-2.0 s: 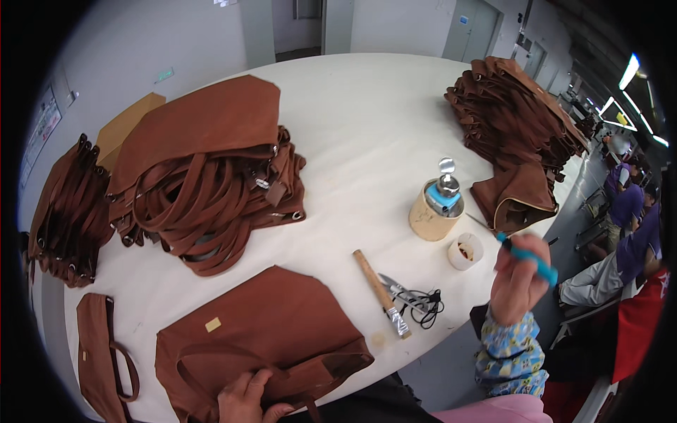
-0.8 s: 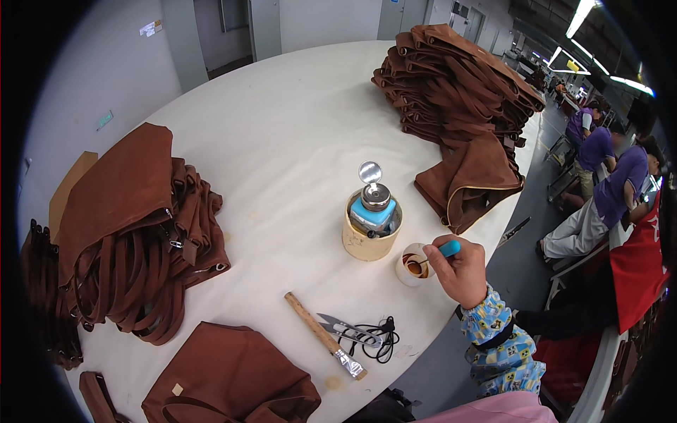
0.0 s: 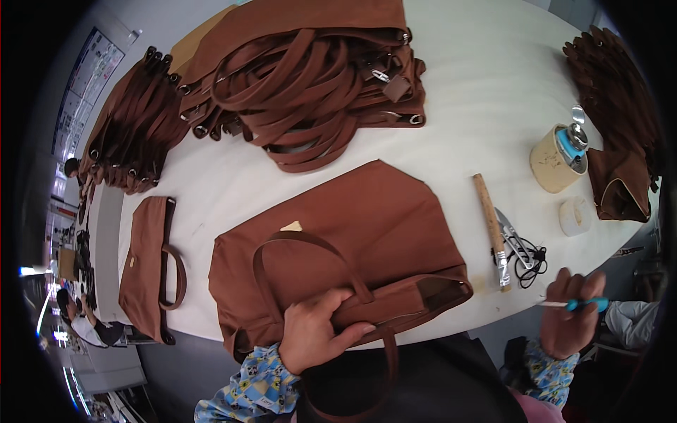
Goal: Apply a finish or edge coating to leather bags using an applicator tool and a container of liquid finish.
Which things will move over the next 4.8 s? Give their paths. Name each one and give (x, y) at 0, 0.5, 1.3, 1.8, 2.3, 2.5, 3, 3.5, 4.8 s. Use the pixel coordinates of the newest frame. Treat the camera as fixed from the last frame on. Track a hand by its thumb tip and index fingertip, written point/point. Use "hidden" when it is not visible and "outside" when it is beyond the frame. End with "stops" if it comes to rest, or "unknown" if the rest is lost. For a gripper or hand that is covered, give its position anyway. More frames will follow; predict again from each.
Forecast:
teal-handled applicator awl: (577, 305) (445, 341) (444, 337) (431, 335) (428, 335) (428, 336) (428, 336) (453, 348) (606, 267)
brown leather tote bag with gold label: (338, 259) (323, 279) (321, 281) (315, 283) (315, 284) (314, 284) (315, 283) (317, 282) (341, 261)
left hand: (370, 328)/(352, 299) (376, 352)/(360, 321) stops
right hand: (595, 307)/(584, 293) (440, 349)/(457, 332) (439, 346)/(454, 330) (425, 342)/(438, 326) (423, 339)/(435, 326) (424, 339)/(436, 326) (423, 337)/(437, 328) (455, 346)/(464, 341) (614, 257)/(612, 264)

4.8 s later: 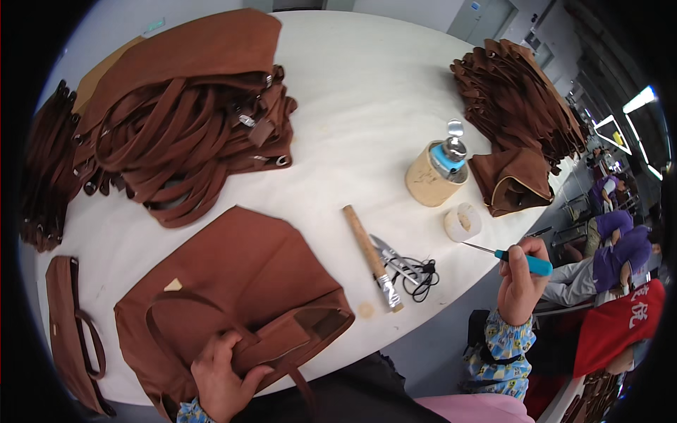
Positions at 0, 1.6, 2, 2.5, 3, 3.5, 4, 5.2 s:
teal-handled applicator awl: (509, 257) (348, 348) (348, 346) (349, 345) (347, 346) stops
brown leather tote bag with gold label: (233, 307) (214, 316) (214, 316) hidden hidden hidden (214, 316) (213, 316)
right hand: (516, 246)/(516, 252) (347, 349)/(353, 342) stops

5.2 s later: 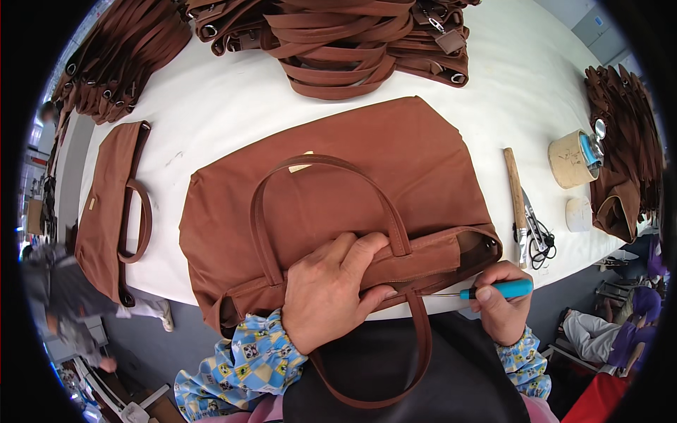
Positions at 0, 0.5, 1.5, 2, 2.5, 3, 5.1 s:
teal-handled applicator awl: (475, 293) (486, 289) (408, 295) (397, 297) (407, 302) (605, 253) hidden
brown leather tote bag with gold label: (338, 211) (334, 213) (331, 214) (324, 216) (340, 213) (371, 191) (333, 202)
left hand: (387, 292)/(377, 244) (377, 301)/(361, 242) (329, 317)/(321, 301) (327, 319)/(329, 301) (331, 316)/(314, 302) (308, 303)/(313, 286) (344, 299)/(329, 289)
right hand: (482, 288)/(483, 283) (490, 282)/(492, 278) (431, 299)/(424, 280) (412, 307)/(405, 284) (421, 316)/(414, 291) (612, 248)/(606, 249) unknown

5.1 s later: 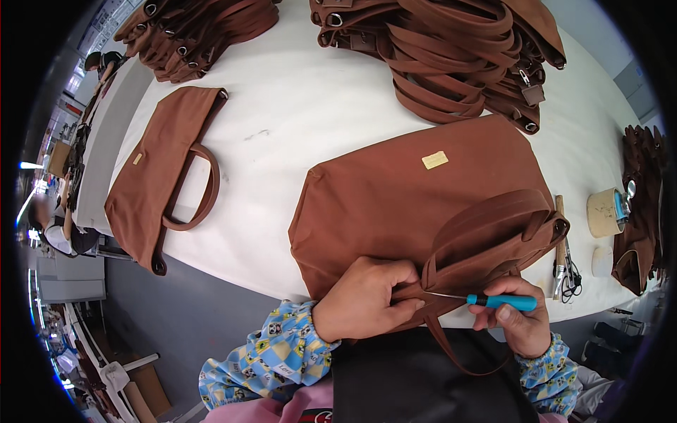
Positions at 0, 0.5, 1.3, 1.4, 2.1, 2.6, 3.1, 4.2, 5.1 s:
teal-handled applicator awl: hidden (480, 300) (477, 303) (476, 303) (627, 284) (608, 277) (614, 297) (479, 299) (489, 292)
brown leather tote bag with gold label: (425, 214) (423, 214) (426, 214) (425, 215) (443, 216) (448, 199) (448, 214) (431, 218) (430, 217)
left hand: (418, 303)/(406, 292) (417, 305)/(405, 292) (417, 304)/(403, 292) (416, 304)/(405, 291) (385, 305)/(381, 287) (374, 291)/(383, 271) (396, 300)/(390, 286) (414, 304)/(408, 290) unknown

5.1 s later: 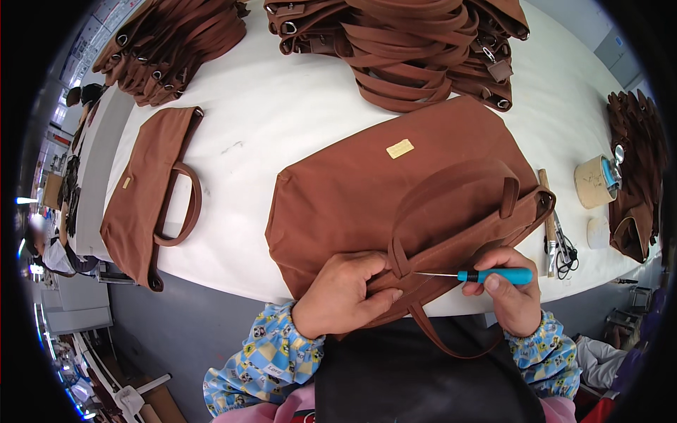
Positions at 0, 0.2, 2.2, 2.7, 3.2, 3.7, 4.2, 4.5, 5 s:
teal-handled applicator awl: (473, 276) (477, 290) (462, 292) (465, 291) (458, 273) (449, 273) (450, 274) (463, 281) (563, 263)
brown leather tote bag with gold label: (403, 207) (403, 206) (400, 207) (400, 204) (397, 204) (394, 204) (392, 206) (402, 202) (418, 204)
right hand: (488, 279)/(480, 268) (493, 284)/(485, 276) (469, 289)/(465, 285) (477, 288)/(473, 282) (477, 274)/(467, 262) (467, 277)/(456, 264) (466, 278)/(458, 266) (483, 281)/(473, 268) (584, 256)/(570, 253)

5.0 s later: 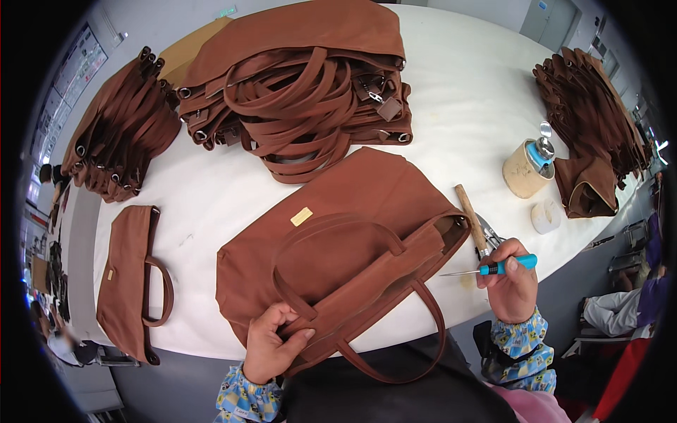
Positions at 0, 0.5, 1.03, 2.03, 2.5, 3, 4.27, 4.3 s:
teal-handled applicator awl: (491, 270) (494, 271) (463, 285) (441, 291) (442, 290) (554, 256) (457, 283) (453, 285)
brown leather tote bag with gold label: (338, 257) (336, 259) (329, 258) (328, 255) (325, 254) (332, 253) (335, 246) (332, 247)
left hand: (310, 332)/(301, 316) (315, 333)/(299, 320) (275, 323)/(269, 311) (276, 314)/(272, 305) (275, 315)/(271, 303) (264, 321)/(253, 303) (276, 316)/(277, 304) (278, 315)/(278, 304)
right hand: (513, 256)/(499, 257) (514, 262)/(501, 260) (479, 277)/(468, 274) (449, 287)/(446, 283) (449, 286)/(447, 282) (567, 246)/(557, 246) (479, 268)/(470, 273) (472, 268)/(465, 274)

